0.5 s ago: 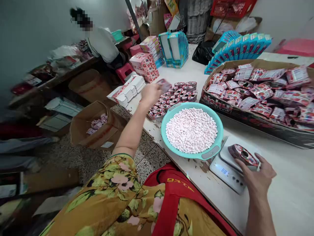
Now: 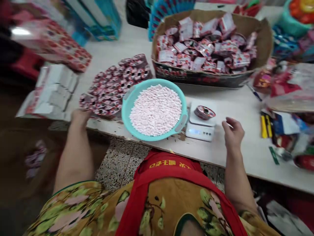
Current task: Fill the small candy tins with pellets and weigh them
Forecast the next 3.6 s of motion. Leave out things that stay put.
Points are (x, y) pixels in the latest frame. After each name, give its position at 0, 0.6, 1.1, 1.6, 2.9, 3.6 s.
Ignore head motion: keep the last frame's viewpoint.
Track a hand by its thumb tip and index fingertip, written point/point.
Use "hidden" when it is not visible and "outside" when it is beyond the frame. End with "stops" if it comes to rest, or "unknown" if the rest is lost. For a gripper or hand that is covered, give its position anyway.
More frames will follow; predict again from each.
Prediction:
small red-and-pink oval candy tin: (205, 113) (205, 113) (205, 115) (155, 70) hidden hidden
small red-and-pink oval candy tin: hidden hidden hidden hidden (193, 52) (183, 101)
left hand: (105, 108)/(102, 113) (175, 99)/(171, 99) (215, 107)/(210, 112) (146, 80)/(148, 80) (176, 103)/(174, 101) (150, 94)/(152, 96)
right hand: (223, 123)/(227, 120) (227, 129)/(227, 127) (232, 137)/(232, 136) (225, 129)/(229, 127) (189, 63)/(193, 52) (184, 106)/(189, 93)

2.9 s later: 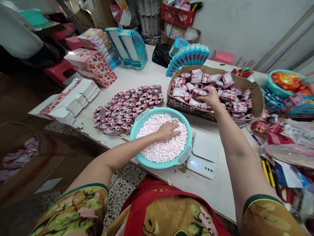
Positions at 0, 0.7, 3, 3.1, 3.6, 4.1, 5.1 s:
small red-and-pink oval candy tin: (200, 94) (189, 135) (170, 131) (172, 132) (183, 135) (184, 134) (176, 137)
left hand: (180, 132)/(178, 129) (159, 119)/(160, 121) (170, 107)/(167, 116) (171, 107)/(169, 117) (163, 121)/(160, 123) (163, 120)/(160, 124) (164, 122)/(161, 120)
right hand: (196, 101)/(200, 94) (189, 140)/(195, 128) (163, 136)/(164, 128) (164, 135)/(165, 127) (175, 135)/(181, 127) (176, 136)/(181, 128) (171, 140)/(175, 130)

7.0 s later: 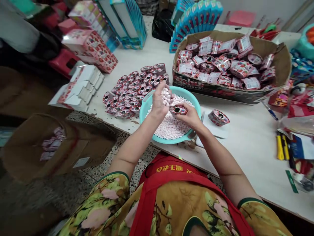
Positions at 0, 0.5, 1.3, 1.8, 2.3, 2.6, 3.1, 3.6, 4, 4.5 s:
small red-and-pink oval candy tin: (219, 118) (219, 118) (219, 118) (219, 118) (219, 118) (219, 118) (219, 118) (219, 118) (219, 118) (224, 115)
small red-and-pink oval candy tin: (179, 110) (178, 109) (179, 107) (180, 107) (186, 107) (186, 109) (178, 112) (184, 112) (193, 115) (244, 130)
left hand: (164, 78)/(169, 88) (175, 82)/(171, 93) (177, 80)/(177, 92) (183, 82)/(181, 91) (177, 112)/(176, 112) (171, 98)/(169, 104) (167, 80)/(172, 93) (174, 100)/(174, 100) (176, 107)/(177, 108) (222, 118)/(224, 113)
right hand: (174, 116)/(174, 108) (171, 113)/(172, 105) (173, 111)/(174, 105) (173, 112)/(173, 106) (180, 110)/(183, 102) (180, 113)/(182, 105) (172, 115)/(173, 108) (180, 116)/(181, 107) (190, 119)/(192, 110) (239, 128)/(247, 123)

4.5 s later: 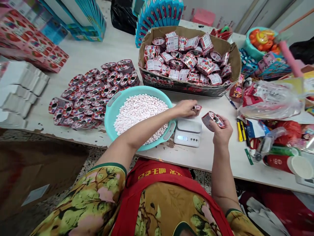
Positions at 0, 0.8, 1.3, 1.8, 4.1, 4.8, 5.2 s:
small red-and-pink oval candy tin: (196, 109) (147, 108) (154, 112) (213, 137) (191, 119) (193, 120) (168, 103)
small red-and-pink oval candy tin: (213, 121) (193, 116) (193, 116) (193, 116) hidden hidden hidden
small red-and-pink oval candy tin: hidden hidden hidden hidden (189, 51) (216, 136) (214, 135)
left hand: (195, 112)/(196, 108) (142, 94)/(148, 96) (148, 98)/(148, 98) (149, 108)/(150, 104) (147, 111)/(148, 108) (191, 122)/(197, 116) (168, 96)/(170, 96)
right hand: (208, 120)/(215, 115) (150, 106)/(156, 97) (152, 121)/(156, 107) (204, 142)/(214, 133) (188, 60)/(195, 48) (209, 136)/(217, 134) (215, 130)/(232, 126)

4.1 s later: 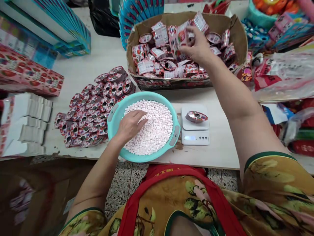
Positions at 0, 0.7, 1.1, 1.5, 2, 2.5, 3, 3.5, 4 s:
small red-and-pink oval candy tin: (196, 117) (198, 118) (167, 107) (148, 114) (151, 115) (155, 118) (196, 118) stops
small red-and-pink oval candy tin: (181, 41) (228, 131) (226, 129) stops
left hand: (147, 118)/(148, 115) (197, 121)/(203, 113) (165, 100)/(168, 99) (136, 100)/(143, 101) (140, 100)/(147, 101) (137, 96)/(145, 101) (150, 115)/(151, 111) (153, 116)/(153, 112) (162, 112)/(162, 109)
right hand: (181, 52)/(187, 35) (219, 131)/(228, 128) (225, 127)/(245, 119) (143, 117)/(150, 104) (146, 121)/(156, 111) (155, 130)/(160, 114) (191, 122)/(199, 115) (220, 125)/(225, 120) (238, 133)/(240, 131)

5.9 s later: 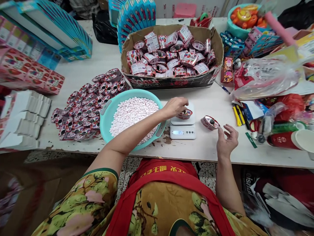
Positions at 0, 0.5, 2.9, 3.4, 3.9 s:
small red-and-pink oval candy tin: (184, 113) (116, 99) hidden hidden hidden
left hand: (184, 109)/(186, 106) (121, 106)/(118, 94) (117, 86)/(117, 92) (112, 82)/(119, 95) (104, 80)/(119, 97)
right hand: (218, 128)/(223, 126) (211, 121)/(222, 121) unknown

